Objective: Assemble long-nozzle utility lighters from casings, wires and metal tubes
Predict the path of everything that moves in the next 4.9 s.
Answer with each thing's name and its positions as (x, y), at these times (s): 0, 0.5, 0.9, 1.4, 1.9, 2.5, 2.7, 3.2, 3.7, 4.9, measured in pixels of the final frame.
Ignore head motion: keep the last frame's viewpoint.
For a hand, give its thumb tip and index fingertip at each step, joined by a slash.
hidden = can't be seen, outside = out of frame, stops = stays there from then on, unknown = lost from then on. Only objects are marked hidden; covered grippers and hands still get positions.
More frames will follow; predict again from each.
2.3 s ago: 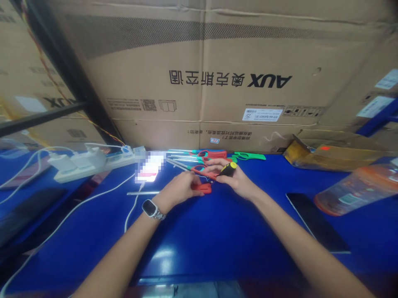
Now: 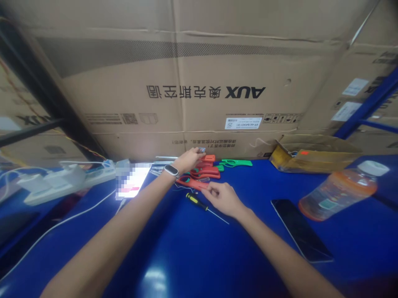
orange long-nozzle lighter: (197, 185) (198, 185) (196, 186) (188, 183) (191, 184) (199, 177) (199, 177) (195, 174) (193, 174) (188, 178)
orange long-nozzle lighter: (204, 158) (201, 158) (197, 159) stops
metal nozzle tube with wires: (150, 188) (150, 188) (150, 188) (150, 188) (150, 188) (150, 188) (150, 188) (150, 188) (155, 186) (158, 181)
left hand: (201, 159)/(206, 156) (191, 163)/(202, 159) (189, 192)/(195, 191) (168, 188)/(175, 184) (176, 184)/(181, 181) (180, 166)/(184, 164) (178, 169)/(184, 166) (184, 180)/(183, 181) (186, 187)/(188, 191) (214, 171)/(216, 171)
right hand: (203, 190)/(210, 198) (210, 183)/(217, 192) (209, 187)/(211, 192) (193, 188)/(194, 183) (202, 190)/(202, 188) (204, 168)/(201, 163) (206, 172)/(201, 160) (204, 174)/(208, 174) (205, 176)/(199, 173) (235, 175)/(232, 172)

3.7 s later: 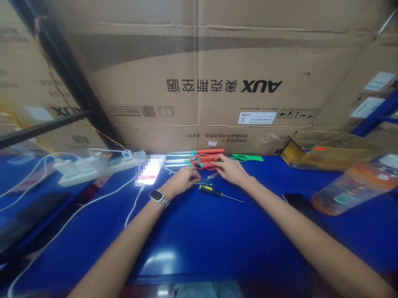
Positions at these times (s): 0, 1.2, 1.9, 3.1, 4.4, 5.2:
black and yellow screwdriver: (215, 192) (215, 192) (215, 192) (215, 192) (215, 192) (225, 172)
green lighter casing half: (248, 158) (248, 158) (250, 158) (201, 181) (192, 183) (197, 182)
green lighter casing half: hidden (240, 158) (252, 161) (214, 170) (202, 163) (202, 165)
left hand: (199, 178)/(201, 181) (226, 163)/(228, 163) (242, 160)/(244, 158) (192, 170)/(193, 172) (188, 173)/(184, 175) (187, 174)/(180, 178)
right hand: (217, 168)/(211, 165) (246, 168)/(243, 166) (252, 163)/(248, 160) (215, 167)/(212, 177) (211, 168)/(202, 160) (223, 172)/(226, 173)

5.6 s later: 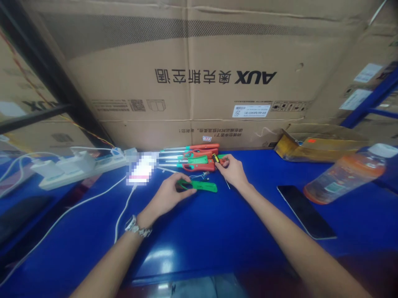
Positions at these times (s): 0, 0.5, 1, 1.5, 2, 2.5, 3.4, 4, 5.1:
metal nozzle tube with wires: (169, 171) (169, 171) (170, 172) (170, 168) (166, 174) stops
left hand: (196, 190)/(191, 182) (190, 191)/(189, 185) (179, 172)/(183, 172) (182, 169)/(188, 168) (186, 178)/(192, 177) (193, 181)/(186, 186) (194, 182)/(186, 189) (193, 181)/(185, 185) (184, 175)/(182, 178)
right hand: (218, 164)/(221, 162) (212, 176)/(208, 174) (207, 174)/(205, 175) (200, 173)/(197, 172) (197, 180)/(195, 178) (199, 169)/(197, 164) (184, 165)/(185, 155) (186, 165)/(188, 154) (207, 180)/(201, 173)

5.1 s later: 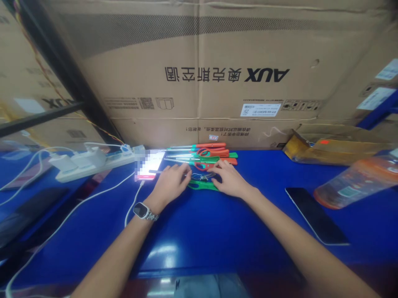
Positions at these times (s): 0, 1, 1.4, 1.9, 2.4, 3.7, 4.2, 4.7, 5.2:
left hand: (190, 173)/(189, 176) (193, 169)/(188, 179) (193, 169)/(189, 180) (189, 181)/(192, 179) (191, 171)/(190, 180) (191, 173)/(188, 183) (185, 166)/(190, 178) stops
right hand: (213, 178)/(207, 172) (210, 177)/(210, 175) (204, 182)/(203, 178) (205, 184)/(208, 184) (206, 180)/(206, 179) (200, 177)/(198, 177) (201, 173)/(202, 175) (201, 176)/(204, 176) (199, 172)/(205, 173)

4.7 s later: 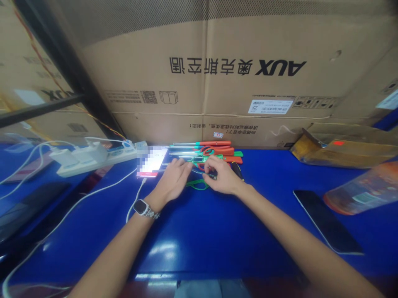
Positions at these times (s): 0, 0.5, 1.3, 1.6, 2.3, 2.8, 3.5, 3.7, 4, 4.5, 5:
green lighter casing half: (201, 184) (201, 184) (201, 184) (201, 184) (201, 184) (201, 184) (201, 184) (201, 184) (208, 181) stops
left hand: (192, 164)/(194, 173) (191, 163)/(197, 169) (189, 173)/(197, 170) (188, 171)/(197, 172) (189, 162)/(195, 179) (199, 169)/(198, 178) (200, 175)/(198, 179) (201, 176)/(199, 179) (201, 171)/(199, 174) (201, 178)/(199, 179) (200, 181)/(200, 181)
right hand: (205, 175)/(208, 175) (203, 171)/(210, 173) (204, 171)/(211, 171) (205, 173)/(212, 175) (205, 179)/(211, 179) (203, 179)/(209, 179) (211, 177)/(207, 171) (212, 176)/(208, 173) (216, 184)/(211, 176) (214, 173)/(210, 169) (212, 181)/(209, 179)

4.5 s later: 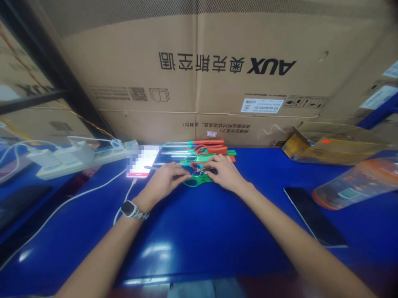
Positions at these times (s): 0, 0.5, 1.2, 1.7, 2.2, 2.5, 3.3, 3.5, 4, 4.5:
metal nozzle tube with wires: (162, 169) (162, 170) (161, 173) (161, 174) (162, 176) (163, 177) (164, 184) (165, 184) (152, 188) (153, 187)
left hand: (193, 177)/(192, 179) (192, 180)/(193, 181) (192, 175)/(191, 180) (191, 171)/(190, 176) (193, 181)/(194, 174) (195, 189)/(197, 182) (181, 182)/(184, 183) (182, 181)/(186, 181) (194, 183)/(198, 179) (199, 182)/(200, 181)
right hand: (207, 172)/(203, 168) (205, 180)/(202, 179) (205, 182)/(201, 178) (205, 178)/(198, 165) (205, 186)/(202, 186) (206, 186)/(202, 185) (208, 186)/(206, 185) (207, 185)/(205, 184) (205, 183)/(203, 184) (207, 182)/(200, 181)

